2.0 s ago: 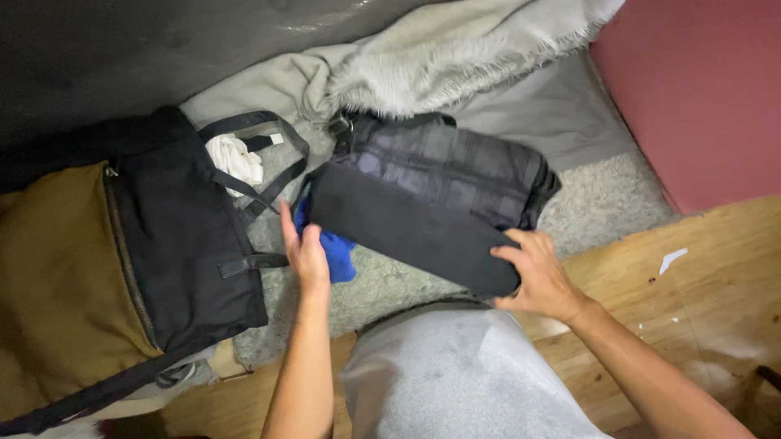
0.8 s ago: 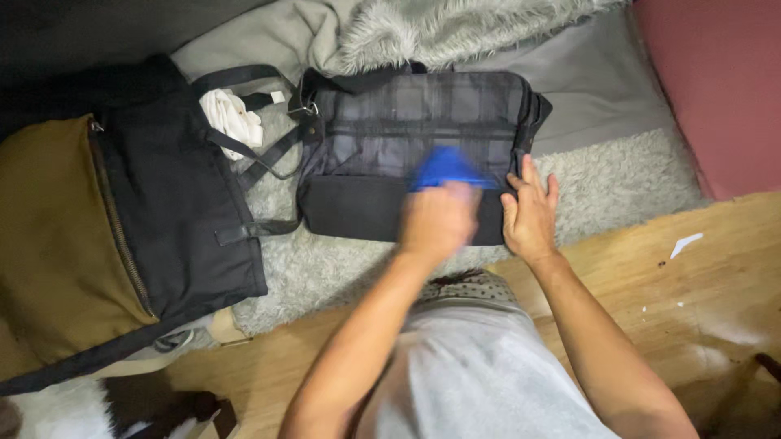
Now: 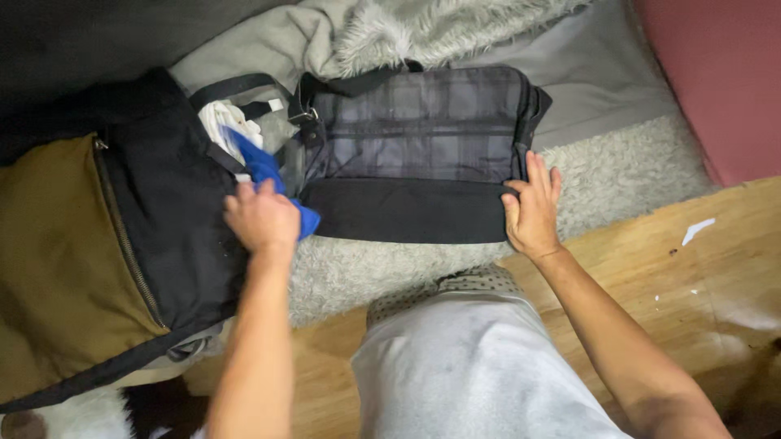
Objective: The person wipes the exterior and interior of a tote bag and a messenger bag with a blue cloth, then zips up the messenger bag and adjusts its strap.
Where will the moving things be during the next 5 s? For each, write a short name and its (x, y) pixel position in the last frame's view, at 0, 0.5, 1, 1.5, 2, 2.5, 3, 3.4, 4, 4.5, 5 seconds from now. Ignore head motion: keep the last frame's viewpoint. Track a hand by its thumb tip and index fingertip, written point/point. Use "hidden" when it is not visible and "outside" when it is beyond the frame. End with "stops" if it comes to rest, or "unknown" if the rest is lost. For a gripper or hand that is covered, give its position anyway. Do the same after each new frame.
gray plaid messenger bag: (415, 152) (411, 163) (391, 138) (418, 149) (413, 156) (408, 164) (400, 151) (405, 177) (396, 197) (411, 197) (396, 199)
blue cloth: (269, 180) (296, 199) (258, 212) (465, 199) (498, 191) (325, 186) (468, 150) (329, 149) (425, 150) (309, 117) (268, 146)
left hand: (278, 191)/(272, 179) (357, 237)/(345, 236) (330, 254)/(326, 250) (496, 220)/(497, 208) (497, 238)/(499, 230) (346, 197)/(318, 170) (477, 197)/(469, 185) (352, 166)/(343, 169) (464, 179)/(452, 179) (333, 126)/(332, 134) (273, 157)/(264, 152)
right hand: (498, 199)/(508, 184) (479, 246)/(496, 227) (499, 241)/(501, 233) (495, 239)/(498, 222) (489, 248)/(500, 236) (488, 240)/(507, 227) (504, 183)/(492, 174) (511, 184)/(495, 197) (506, 202)/(491, 206) (510, 206)/(493, 212) (498, 201)/(502, 197)

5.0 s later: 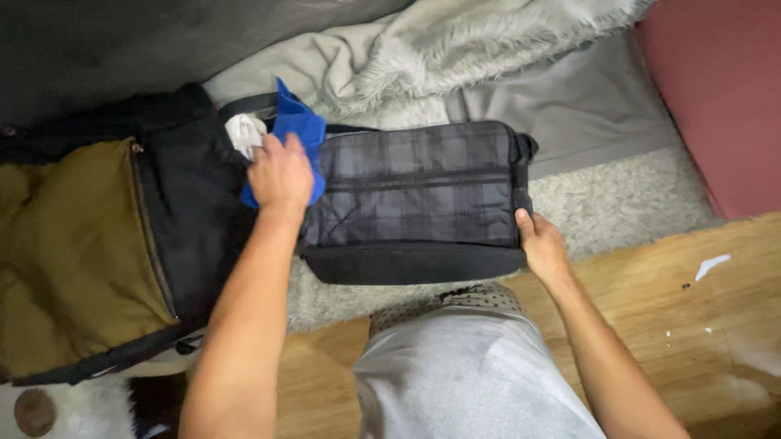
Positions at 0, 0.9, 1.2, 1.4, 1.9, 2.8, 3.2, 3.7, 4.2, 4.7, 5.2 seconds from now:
gray plaid messenger bag: (415, 201) (423, 196) (422, 200) (415, 193) (428, 197) (421, 211) (416, 211) (431, 152) (442, 167) (455, 174) (462, 190)
blue cloth: (295, 140) (487, 227) (544, 157) (502, 196) (341, 223) (366, 241) (305, 261) (252, 279) (461, 207) (468, 211) (526, 110)
left hand: (299, 151)/(291, 146) (476, 218)/(473, 205) (535, 159)/(528, 149) (512, 165)/(505, 164) (337, 190)/(336, 183) (363, 273)/(362, 263) (284, 290)/(281, 276) (225, 290)/(199, 264) (498, 267)/(495, 237) (463, 251)/(478, 238) (514, 118)/(520, 104)
right hand: (518, 211)/(522, 207) (539, 188)/(547, 165) (544, 189)/(544, 172) (539, 191)/(544, 173) (542, 184)/(547, 166) (433, 224)/(440, 217) (362, 255)/(380, 241) (521, 96)/(479, 108) (516, 170)/(537, 154) (526, 178)/(542, 161) (530, 185)/(544, 167)

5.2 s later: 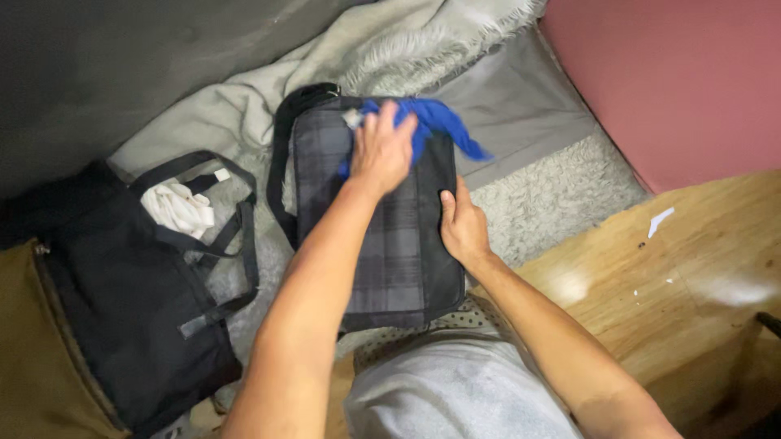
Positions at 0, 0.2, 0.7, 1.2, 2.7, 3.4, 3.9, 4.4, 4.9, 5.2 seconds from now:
gray plaid messenger bag: (384, 213) (370, 201) (383, 210) (377, 210) (380, 214) (363, 216) (384, 222) (389, 224) (388, 229) (389, 235)
blue cloth: (421, 126) (422, 108) (409, 116) (315, 258) (319, 281) (252, 294) (281, 159) (297, 239) (321, 262) (347, 346)
left hand: (411, 135)/(414, 120) (439, 134)/(429, 122) (393, 147)/(396, 132) (317, 263)/(312, 258) (312, 324)/(310, 319) (235, 304)/(220, 303) (284, 165)/(278, 159) (319, 209)/(314, 212) (324, 273)/(313, 272) (352, 324)/(351, 316)
right hand: (446, 194)/(456, 173) (449, 191)/(455, 169) (452, 189)/(456, 171) (453, 188)/(457, 170) (445, 191)/(458, 162) (338, 257)/(330, 217) (396, 267)/(372, 237) (392, 271)/(367, 241) (386, 275)/(357, 244) (422, 275)/(387, 250)

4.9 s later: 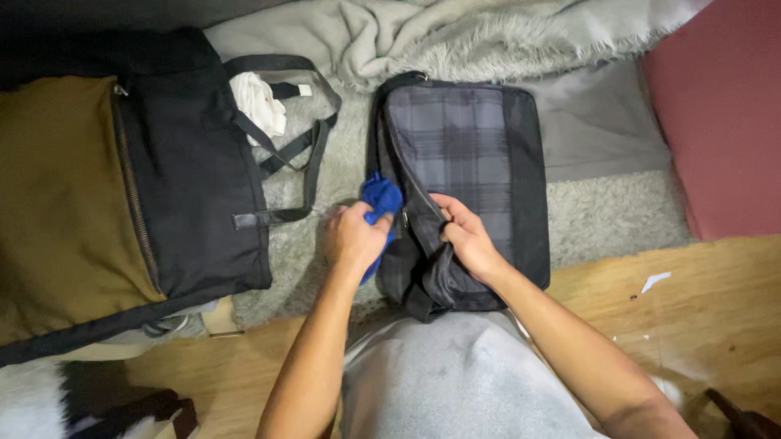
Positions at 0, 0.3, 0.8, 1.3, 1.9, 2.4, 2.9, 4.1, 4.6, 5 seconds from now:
gray plaid messenger bag: (461, 195) (474, 196) (474, 202) (464, 186) (463, 184) (465, 179) (459, 181) (457, 183) (459, 174) (462, 178)
blue cloth: (381, 205) (388, 278) (390, 207) (386, 173) (377, 234) (311, 154) (307, 199) stops
left hand: (387, 214)/(372, 211) (412, 265)/(405, 260) (395, 186)/(389, 192) (395, 175)/(389, 177) (387, 198)/(385, 198) (351, 186)/(339, 171) (354, 233)/(334, 206) (365, 140)/(363, 143) (382, 178)/(398, 161) (386, 251)/(380, 264)
right hand: (443, 236)/(425, 199) (491, 243)/(466, 210) (477, 254)/(448, 236) (447, 219)/(432, 199) (395, 200)/(421, 193) (400, 206)/(420, 188) (432, 191)/(429, 183) (463, 190)/(455, 173) (465, 185)/(458, 171) (463, 175)/(457, 165)

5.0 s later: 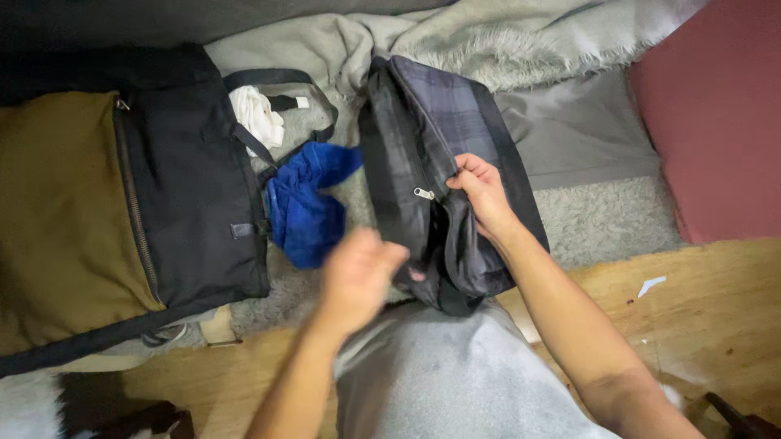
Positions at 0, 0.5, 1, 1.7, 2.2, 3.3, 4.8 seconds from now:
blue cloth: (307, 198) (307, 198) (307, 198) (307, 198) (307, 198) (307, 198) (375, 220)
left hand: (379, 251)/(374, 264) (351, 217)/(305, 196) (82, 215)/(69, 213) (383, 184)/(380, 170) (393, 204)/(386, 202) (322, 230)/(267, 177) (387, 210)/(376, 197)
right hand: (454, 180)/(448, 170) (446, 176)/(441, 168) (447, 173)/(442, 165) (421, 187)/(417, 180) (404, 189)/(415, 188) (404, 182)/(414, 172) (419, 204)/(404, 169)

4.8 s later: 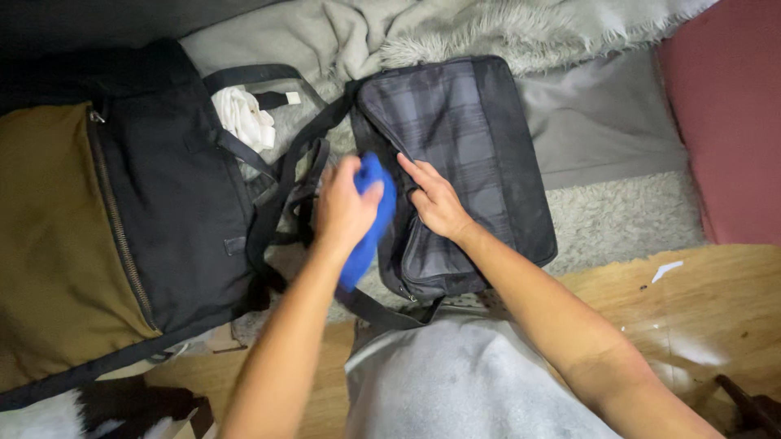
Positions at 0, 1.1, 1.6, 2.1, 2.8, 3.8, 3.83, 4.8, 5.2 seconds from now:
blue cloth: (371, 219) (401, 174) (399, 262) (379, 282) (375, 120) (412, 259) (412, 276) (393, 293) (391, 221)
left hand: (385, 202)/(373, 187) (386, 158)/(377, 157) (402, 231)/(400, 224) (382, 247)/(383, 246) (362, 100)/(356, 94) (393, 231)/(389, 222) (395, 240)/(393, 230) (414, 268)/(394, 261) (405, 226)/(366, 218)
right hand: (419, 193)/(402, 155) (416, 184)/(416, 143) (416, 173)/(410, 153) (410, 173)/(405, 156) (422, 178)/(421, 129) (421, 179)/(419, 136) (422, 179)/(419, 136) (426, 175)/(420, 143) (463, 200)/(474, 164)

